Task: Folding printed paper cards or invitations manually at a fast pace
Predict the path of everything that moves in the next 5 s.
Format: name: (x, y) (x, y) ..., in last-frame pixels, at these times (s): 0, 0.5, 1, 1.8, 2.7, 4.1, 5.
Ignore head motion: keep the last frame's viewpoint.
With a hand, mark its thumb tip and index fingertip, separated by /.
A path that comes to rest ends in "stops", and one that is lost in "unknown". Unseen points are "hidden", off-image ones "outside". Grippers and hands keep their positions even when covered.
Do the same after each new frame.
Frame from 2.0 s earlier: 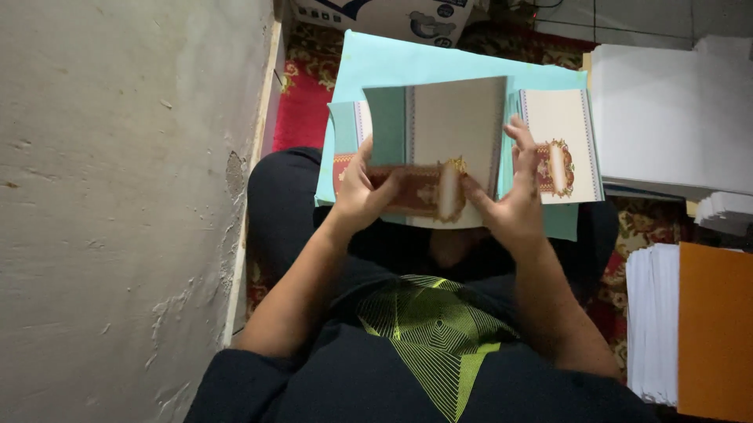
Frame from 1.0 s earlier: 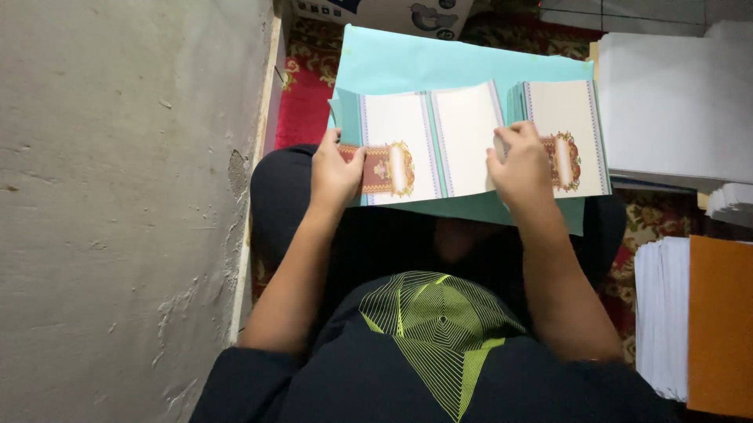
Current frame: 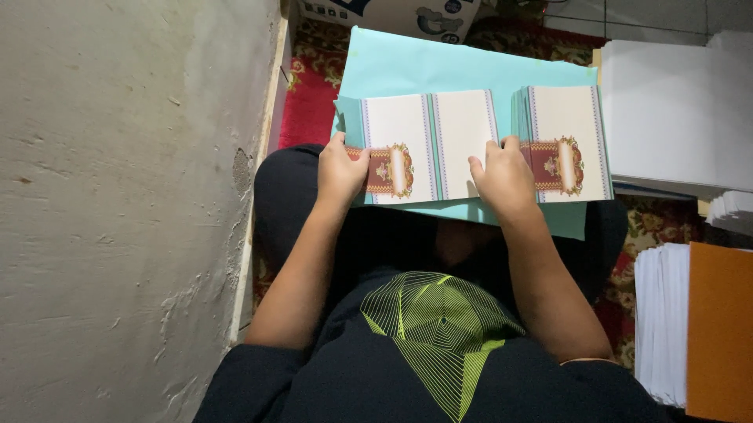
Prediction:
cream and teal invitation card with maroon ornament: (424, 148) (421, 148) (413, 148) (401, 149) (403, 157) (488, 150) (488, 150)
cream and teal invitation card with maroon ornament: (567, 143) (567, 143) (567, 143) (567, 143) (567, 143) (569, 141) (578, 129)
left hand: (370, 151)/(353, 146) (369, 151)/(353, 144) (365, 151)/(344, 132) (370, 155)/(376, 133) (396, 161)/(382, 129) (393, 127)/(394, 112) (397, 128)/(401, 123)
right hand: (472, 163)/(489, 156) (470, 161)/(489, 146) (406, 173)/(420, 132) (402, 211)/(418, 135) (408, 155)/(418, 122) (528, 153)/(562, 140) (574, 146)/(582, 152)

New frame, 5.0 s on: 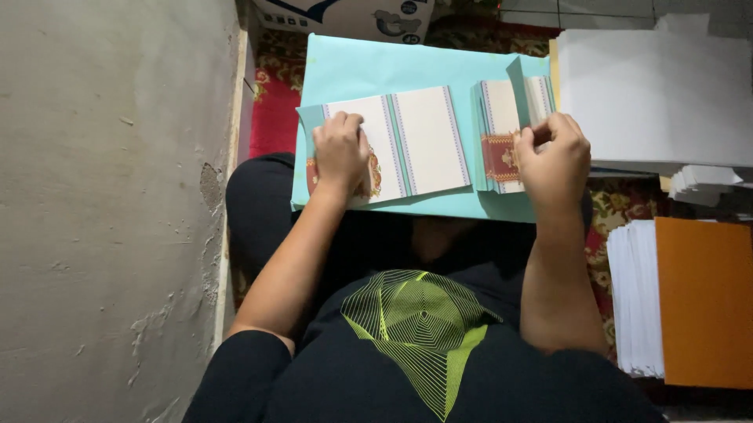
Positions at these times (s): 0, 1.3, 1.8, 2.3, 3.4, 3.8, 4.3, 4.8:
cream and teal invitation card with maroon ornament: (529, 118) (395, 171) (394, 145) (390, 145) (386, 148) stops
left hand: (358, 131)/(362, 125) (382, 154)/(376, 146) (331, 148)/(320, 144) (329, 149)/(320, 148) (322, 147)/(309, 136) (335, 153)/(322, 138) (363, 154)/(351, 125) (362, 153)/(351, 124)
right hand: (528, 134)/(536, 140) (416, 194)/(402, 187) (461, 143)/(454, 137) (451, 146)/(456, 134) (375, 214)/(376, 138) (373, 213)/(376, 137) (368, 141)/(380, 107) (379, 163)/(388, 126)

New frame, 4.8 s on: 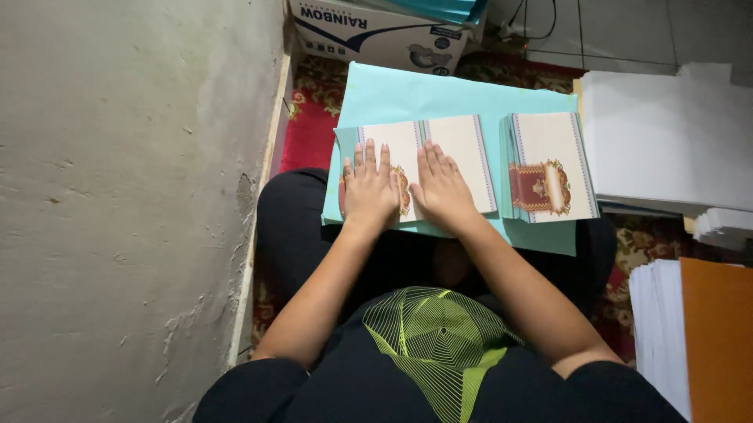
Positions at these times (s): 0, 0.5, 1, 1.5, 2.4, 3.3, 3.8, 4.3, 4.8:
cream and teal invitation card with maroon ornament: (552, 167) (552, 167) (552, 167) (552, 167) (552, 167) (552, 167) (552, 167) (547, 163) (535, 157)
left hand: (395, 174)/(385, 147) (393, 173)/(383, 146) (391, 155)/(368, 129) (392, 155)/(368, 129) (432, 194)/(427, 162) (405, 158)/(389, 129) (406, 159)/(389, 129) (403, 160)/(387, 132) (454, 180)/(462, 157)
right hand: (409, 185)/(420, 151) (429, 152)/(459, 129) (420, 193)/(416, 160) (414, 191)/(419, 160) (444, 160)/(467, 133) (429, 169)/(434, 141) (445, 165)/(448, 161) (511, 162)/(537, 164) (513, 170)/(510, 185)

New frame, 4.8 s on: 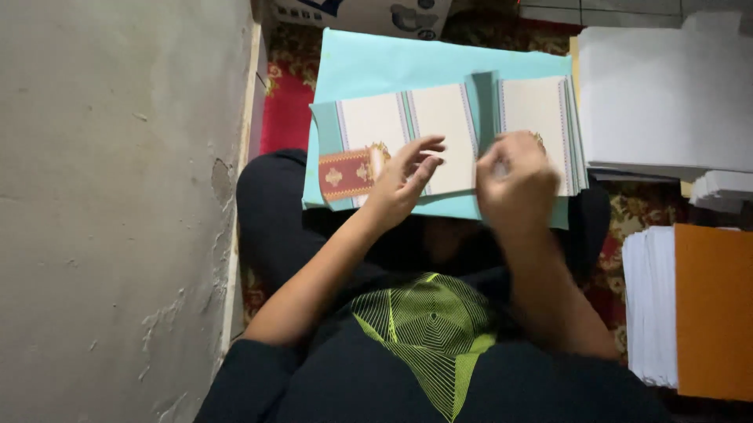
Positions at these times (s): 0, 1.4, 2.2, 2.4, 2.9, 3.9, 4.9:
cream and teal invitation card with maroon ornament: (518, 135) (399, 153) stops
left hand: (434, 163)/(443, 137) (341, 148)/(332, 148) (343, 141)/(330, 141) (346, 141)/(333, 140) (347, 140)/(332, 140) (383, 151)/(368, 120) (383, 152)/(368, 120)
right hand: (496, 150)/(493, 166) (448, 168)/(462, 149) (397, 184)/(407, 144) (396, 185)/(407, 143) (397, 184)/(406, 144) (392, 138)/(399, 106) (393, 160)/(402, 127)

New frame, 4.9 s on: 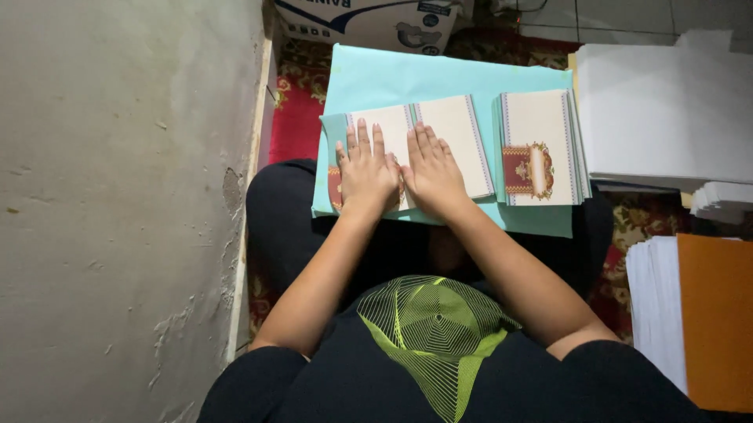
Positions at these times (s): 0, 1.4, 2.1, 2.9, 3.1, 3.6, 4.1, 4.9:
cream and teal invitation card with maroon ornament: (540, 148) (540, 148) (540, 148) (542, 145) (538, 145) (470, 147) (435, 153) (414, 177)
left hand: (391, 157)/(377, 127) (378, 141)/(361, 113) (423, 124)/(410, 94) (398, 160)/(379, 128) (395, 162)/(378, 131) (448, 172)/(444, 134) (431, 185)/(417, 145) (414, 172)/(412, 158)
right hand: (401, 165)/(410, 134) (425, 129)/(445, 101) (440, 161)/(455, 125) (500, 165)/(532, 154) (514, 161)/(528, 166) (488, 174)/(488, 172) (431, 212)/(428, 195) (446, 242)/(427, 225)

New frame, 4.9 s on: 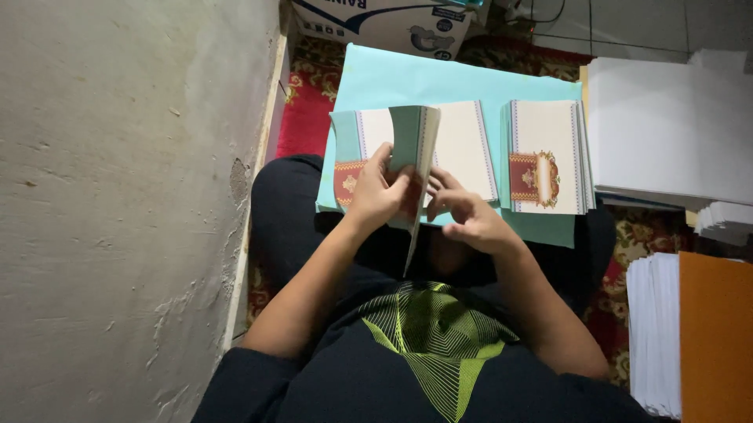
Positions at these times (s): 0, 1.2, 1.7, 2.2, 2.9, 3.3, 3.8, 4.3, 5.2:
cream and teal invitation card with maroon ornament: (414, 176) (416, 157) stops
left hand: (415, 171)/(413, 158) (360, 158)/(347, 143) (360, 156)/(345, 119) (395, 163)/(386, 135) (392, 164)/(385, 135) (383, 135)/(367, 109) (383, 137)/(370, 110) (403, 179)/(394, 152) (387, 132)/(374, 107)
right hand: (441, 240)/(424, 224) (427, 172)/(442, 144) (414, 177)/(421, 143) (405, 140)/(413, 109) (395, 135)/(410, 104) (405, 175)/(417, 141) (398, 135)/(413, 103) (407, 161)/(419, 128) (407, 174)/(420, 137)

